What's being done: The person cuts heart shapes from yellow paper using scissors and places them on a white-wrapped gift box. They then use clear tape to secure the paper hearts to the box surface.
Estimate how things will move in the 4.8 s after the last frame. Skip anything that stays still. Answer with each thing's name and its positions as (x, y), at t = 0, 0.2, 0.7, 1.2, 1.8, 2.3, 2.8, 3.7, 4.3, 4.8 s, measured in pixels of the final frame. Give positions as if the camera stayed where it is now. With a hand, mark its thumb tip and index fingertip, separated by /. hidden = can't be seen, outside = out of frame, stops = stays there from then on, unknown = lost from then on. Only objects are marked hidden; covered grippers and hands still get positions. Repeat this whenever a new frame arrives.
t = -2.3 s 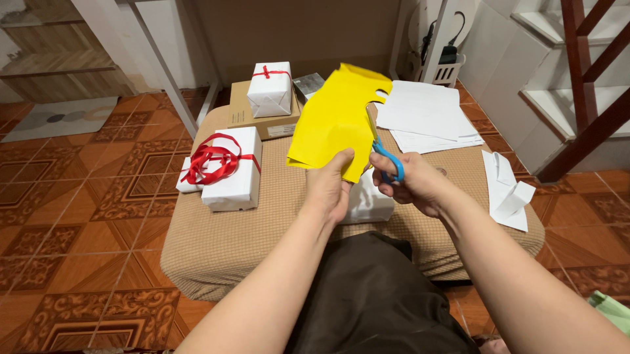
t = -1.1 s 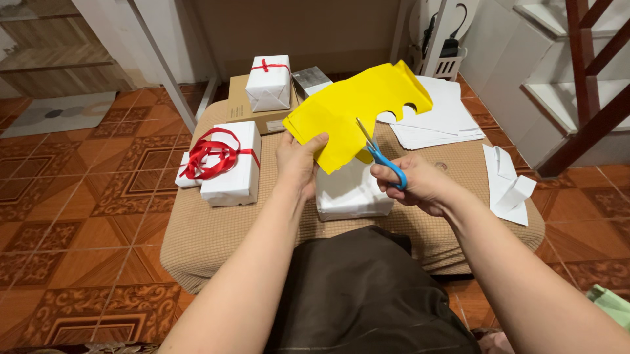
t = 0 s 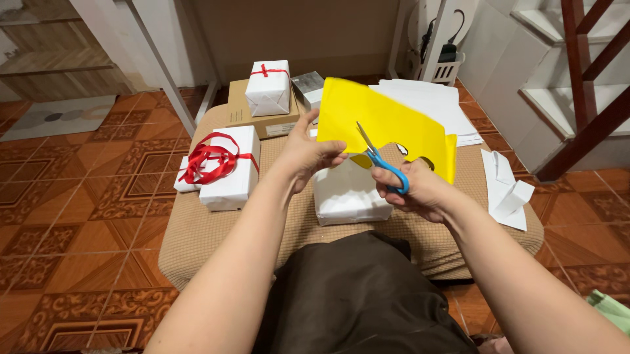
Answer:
yellow paper sheet: (386, 122) (384, 120) (389, 128) (382, 132) (392, 125) (397, 129) (394, 143) (383, 149) (376, 193) (376, 193)
blue-handled scissors: (376, 157) (375, 156) (372, 157) (373, 158) (372, 155) (377, 153) (377, 148) (372, 150) (370, 152) (384, 124)
left hand: (341, 146)/(317, 113) (341, 140)/(322, 118) (356, 139)/(353, 142) (358, 138)/(357, 140) (355, 141)/(352, 142) (353, 138)/(342, 133) (359, 132)/(354, 129) (350, 141)/(352, 143) (340, 150)/(343, 149) (352, 147)/(357, 148)
right hand: (373, 171)/(385, 191) (373, 167)/(383, 192) (365, 163)/(363, 183) (372, 152)/(366, 185) (370, 161)/(377, 187) (382, 162)/(395, 185) (380, 154)/(387, 179) (372, 159)/(386, 177) (363, 164)/(367, 175) (366, 146)/(365, 139)

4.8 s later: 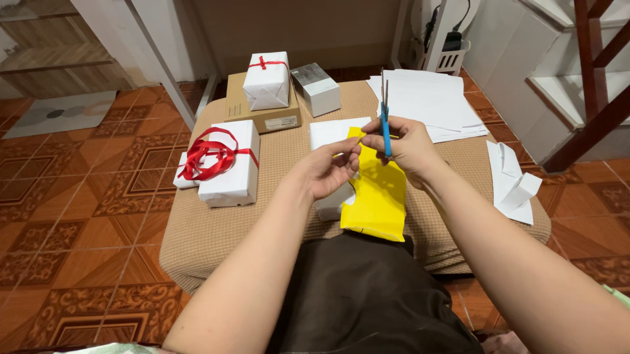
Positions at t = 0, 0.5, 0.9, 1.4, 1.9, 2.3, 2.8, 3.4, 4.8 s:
yellow paper sheet: (377, 189) (377, 189) (377, 189) (377, 189) (377, 189) (379, 182) (380, 155) (367, 145) (382, 148)
blue-handled scissors: (385, 118) (386, 121) (393, 123) (451, 143) (446, 148) (422, 157) (440, 133) (434, 113) (402, 120)
small yellow paper scrap: (359, 143) (366, 145) (368, 148) (429, 162) (424, 177) hidden hidden hidden hidden
left hand: (352, 142)/(358, 143) (357, 144)/(364, 141) (364, 145)/(363, 152) (415, 144)/(416, 141) (356, 148)/(360, 139) (344, 171)/(348, 157) (369, 156)/(345, 131) (354, 148)/(339, 132) (377, 140)/(375, 140)
right hand: (366, 141)/(366, 134) (370, 141)/(369, 140) (378, 144)/(376, 145) (435, 159)/(434, 161) (428, 162)/(432, 164) (406, 168)/(407, 172) (414, 139)/(409, 145) (405, 132)/(408, 128) (378, 139)/(384, 133)

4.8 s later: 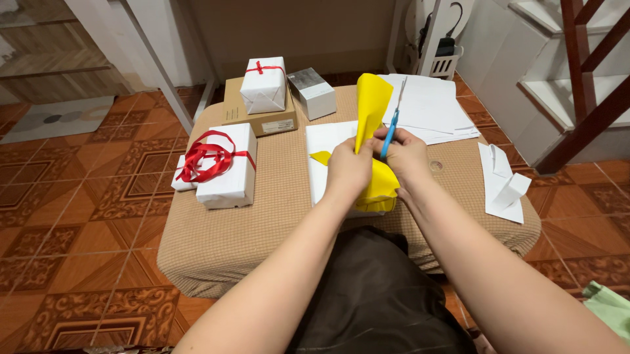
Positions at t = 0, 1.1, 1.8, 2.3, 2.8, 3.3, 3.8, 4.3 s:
yellow paper sheet: (374, 148) (400, 110) (339, 116) (339, 125) (338, 124) (336, 121) (329, 116) (329, 117)
blue-handled scissors: (394, 121) (433, 85) (389, 98) (391, 103) (395, 102) (368, 111) (383, 87) (370, 102)
left hand: (369, 141)/(368, 140) (372, 142)/(365, 129) (341, 126)/(355, 134) (327, 139)/(348, 134) (334, 138)/(340, 139) (335, 138)/(342, 140) (329, 134)/(334, 135) (326, 138)/(332, 139)
right hand: (371, 140)/(377, 134) (416, 101)/(417, 102) (362, 119)/(361, 120) (362, 116)/(363, 121) (367, 112)/(367, 116) (343, 130)/(345, 130) (357, 105)/(360, 109) (345, 117)/(346, 120)

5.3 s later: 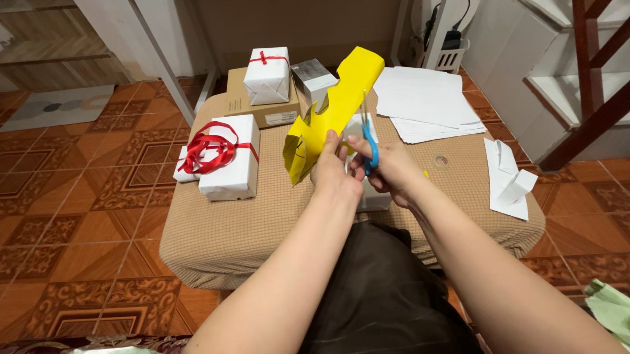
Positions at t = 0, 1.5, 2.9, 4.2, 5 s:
yellow paper sheet: (337, 110) (344, 104) (336, 92) (357, 92) (374, 78)
blue-handled scissors: (367, 136) (371, 138) (366, 159) (373, 128) (379, 128)
left hand: (330, 133)/(337, 137) (323, 120)/(325, 123) (335, 111)/(316, 76) (351, 115)/(342, 78) (356, 120)/(362, 75)
right hand: (353, 139)/(357, 167) (360, 148)/(378, 170) (367, 153)/(351, 189) (381, 119)/(371, 161) (384, 137)/(389, 168)

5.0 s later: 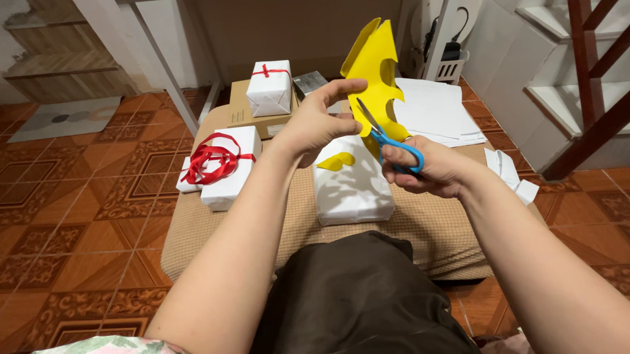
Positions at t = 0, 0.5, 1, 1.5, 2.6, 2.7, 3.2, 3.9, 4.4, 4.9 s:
yellow paper sheet: (376, 88) (383, 112) (390, 115) (392, 116) (405, 113) (405, 113) (408, 116) (412, 104) (474, 104) (466, 81)
blue-handled scissors: (382, 138) (384, 142) (384, 149) (384, 152) (382, 154) (383, 154) (385, 157) (444, 113) (516, 79) (530, 74)
small yellow paper heart: (363, 129) (364, 133) (367, 142) (369, 146) (372, 152) (372, 153) (374, 154) (400, 132) (450, 105) (402, 121)
left hand: (358, 130)/(365, 85) (358, 135)/(374, 90) (360, 142)/(378, 101) (362, 147)/(380, 105) (367, 155)/(382, 115) (368, 155)/(382, 115) (368, 157)/(384, 117) (394, 134)/(398, 97) (443, 111)/(441, 77) (400, 126)/(393, 116)
right hand: (386, 146)/(392, 177) (387, 159)/(400, 181) (387, 165)/(399, 186) (384, 171)/(396, 186) (383, 167)/(386, 185) (382, 167)/(386, 186) (382, 170)/(388, 189) (416, 133)/(420, 124) (485, 99)/(487, 95) (503, 77)/(500, 81)

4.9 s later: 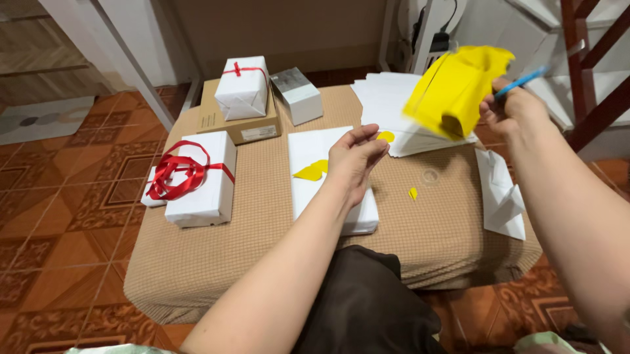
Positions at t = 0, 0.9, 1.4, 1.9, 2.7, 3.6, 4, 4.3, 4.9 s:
yellow paper sheet: (457, 88) (422, 142) stops
blue-handled scissors: (528, 78) (432, 148) (391, 184) (388, 203) (385, 236) stops
small yellow paper heart: (386, 137) (379, 156) (339, 191) (333, 192) (342, 189) (337, 192) (338, 200) (337, 204) (339, 205)
left hand: (383, 143)/(376, 130) (376, 156)/(374, 151) (337, 196)/(333, 187) (330, 197)/(325, 189) (336, 190)/(338, 184) (327, 195)/(319, 188) (342, 236)/(341, 212) (343, 236)/(339, 209) (319, 212)/(313, 191)
right hand: (497, 80)/(494, 84) (426, 163)/(420, 172) (394, 194)/(405, 197) (401, 208)/(405, 209) (352, 195)/(345, 175) (349, 186)/(349, 181) (351, 195)/(351, 192) (349, 200)/(354, 189) (385, 168)/(379, 163)

